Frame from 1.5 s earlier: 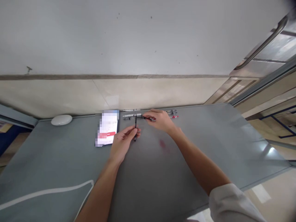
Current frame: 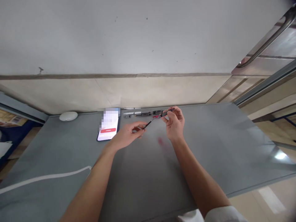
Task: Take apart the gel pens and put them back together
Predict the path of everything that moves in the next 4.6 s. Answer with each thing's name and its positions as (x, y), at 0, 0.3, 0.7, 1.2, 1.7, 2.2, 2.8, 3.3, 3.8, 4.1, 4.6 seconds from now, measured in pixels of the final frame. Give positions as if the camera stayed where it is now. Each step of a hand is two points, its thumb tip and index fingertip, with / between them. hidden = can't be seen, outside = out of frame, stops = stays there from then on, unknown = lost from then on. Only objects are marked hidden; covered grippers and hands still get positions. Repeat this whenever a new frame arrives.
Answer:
black gel pen: (143, 128) (144, 128) (144, 129) (147, 125) (149, 123) (149, 130) (148, 129) (149, 133) (149, 126) (151, 131) (150, 127)
smoky pen barrel section: (166, 112) (164, 113) (162, 114) (156, 118) (156, 117) (156, 122) (156, 121) (158, 124) (156, 119) (158, 123) (156, 121)
left hand: (146, 131)/(149, 126) (145, 132)/(149, 128) (145, 131)/(149, 128) (149, 129)/(151, 129) (149, 127)/(147, 132) (152, 130)/(152, 137) (151, 130)/(152, 133) (152, 132)/(152, 141) (151, 128)/(152, 129) (153, 131)/(153, 138) (152, 129)/(153, 129)
right hand: (168, 113)/(172, 110) (166, 113)/(171, 111) (165, 114)/(170, 111) (158, 117)/(161, 113) (158, 116)/(161, 114) (159, 117)/(162, 115) (158, 116)/(163, 115) (160, 119)/(163, 118) (160, 115)/(162, 115) (161, 117)/(163, 117) (159, 115)/(164, 116)

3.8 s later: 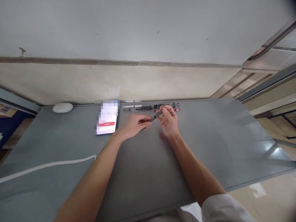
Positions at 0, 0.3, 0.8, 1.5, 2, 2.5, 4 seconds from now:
black gel pen: (150, 121) (153, 126) (151, 122) (151, 122) (154, 126) (152, 121) (152, 121)
left hand: (153, 124)/(153, 124) (155, 127)/(155, 134) (154, 125)/(155, 124) (153, 125)/(154, 127) (155, 127)/(155, 134) (154, 125)/(154, 127) (155, 124)/(155, 126)

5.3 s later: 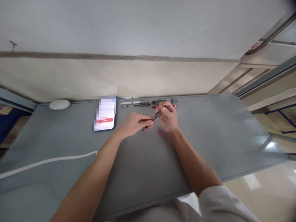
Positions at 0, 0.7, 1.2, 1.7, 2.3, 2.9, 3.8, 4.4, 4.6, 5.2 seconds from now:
black gel pen: (152, 120) (140, 106) (151, 114) (152, 107) (160, 116) (160, 113) (158, 113) stops
smoky pen barrel section: (158, 113) (132, 95) (142, 110) (142, 110) (152, 117) (152, 114) (151, 114) stops
left hand: (153, 122)/(151, 129) (143, 108)/(143, 107) (144, 111)/(143, 113) (135, 112)/(139, 113) (144, 123)/(142, 112) stops
right hand: (161, 109)/(164, 107) (153, 117)/(153, 113) (155, 118)/(152, 113) (167, 106)/(164, 104) (179, 108)/(171, 115) (177, 108)/(172, 114) (177, 108)/(172, 114) (174, 109)/(172, 115) stops

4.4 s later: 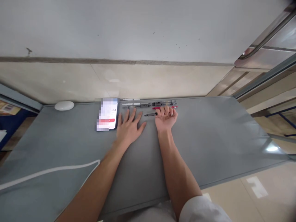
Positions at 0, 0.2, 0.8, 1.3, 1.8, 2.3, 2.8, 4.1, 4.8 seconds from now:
black gel pen: (158, 114) (158, 114) (157, 113) (157, 115) (156, 115) (157, 119) (163, 113) (165, 111) (165, 110)
smoky pen barrel section: (150, 115) (150, 115) (150, 114) (149, 116) (148, 116) (149, 120) (156, 113) (158, 111) (157, 110)
right hand: (173, 109)/(171, 115) (174, 108)/(171, 114) (173, 108)/(171, 115) (178, 109)/(170, 116) (176, 106)/(167, 113) (157, 122)/(150, 119) (165, 113)/(159, 112) (164, 112)/(158, 111) (163, 109)/(158, 109)

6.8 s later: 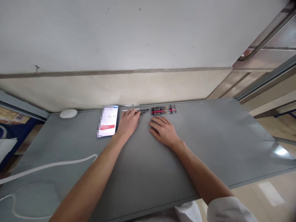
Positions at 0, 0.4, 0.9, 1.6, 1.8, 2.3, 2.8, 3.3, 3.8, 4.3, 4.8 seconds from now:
black gel pen: (137, 113) (139, 119) (145, 137) (148, 125) (147, 125) (147, 126) (146, 129) (147, 133) stops
smoky pen barrel section: (145, 111) (146, 115) (152, 126) (155, 119) (154, 119) (154, 120) (152, 121) stops
left hand: (138, 116)/(141, 113) (138, 120)/(144, 117) (149, 133)/(152, 131) (149, 127)/(151, 124) (149, 127)/(151, 126) (150, 129)/(149, 124) (149, 130)/(150, 126) (149, 131)/(151, 129) (149, 131)/(151, 133) (149, 132)/(150, 134) (149, 132)/(150, 131)
right hand: (152, 129)/(149, 124) (153, 123)/(151, 120) (156, 121)/(156, 118) (157, 115)/(161, 115) (157, 115)/(160, 115) (157, 115)/(160, 116) (155, 117)/(157, 115) stops

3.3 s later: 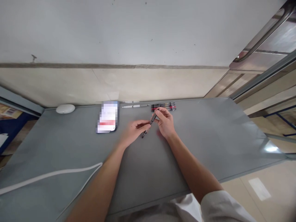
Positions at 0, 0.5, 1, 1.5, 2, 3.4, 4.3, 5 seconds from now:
black gel pen: (148, 128) (148, 128) (147, 130) (146, 128) (148, 125) (145, 128) (138, 124) (146, 123)
smoky pen barrel section: (154, 117) (153, 118) (153, 119) (152, 118) (154, 116) (156, 100) (146, 111) (147, 109)
left hand: (150, 126)/(151, 125) (150, 126)/(152, 129) (150, 127)/(151, 129) (150, 127)/(150, 127) (150, 127)/(151, 126) (146, 127)/(148, 124) (138, 121)/(140, 118) (148, 125)/(149, 121)
right hand: (157, 112)/(158, 111) (157, 112)/(158, 111) (157, 113)/(157, 111) (156, 112)/(158, 111) (155, 115)/(157, 111) (158, 98)/(159, 94) (148, 111)/(141, 112) (156, 115)/(157, 110)

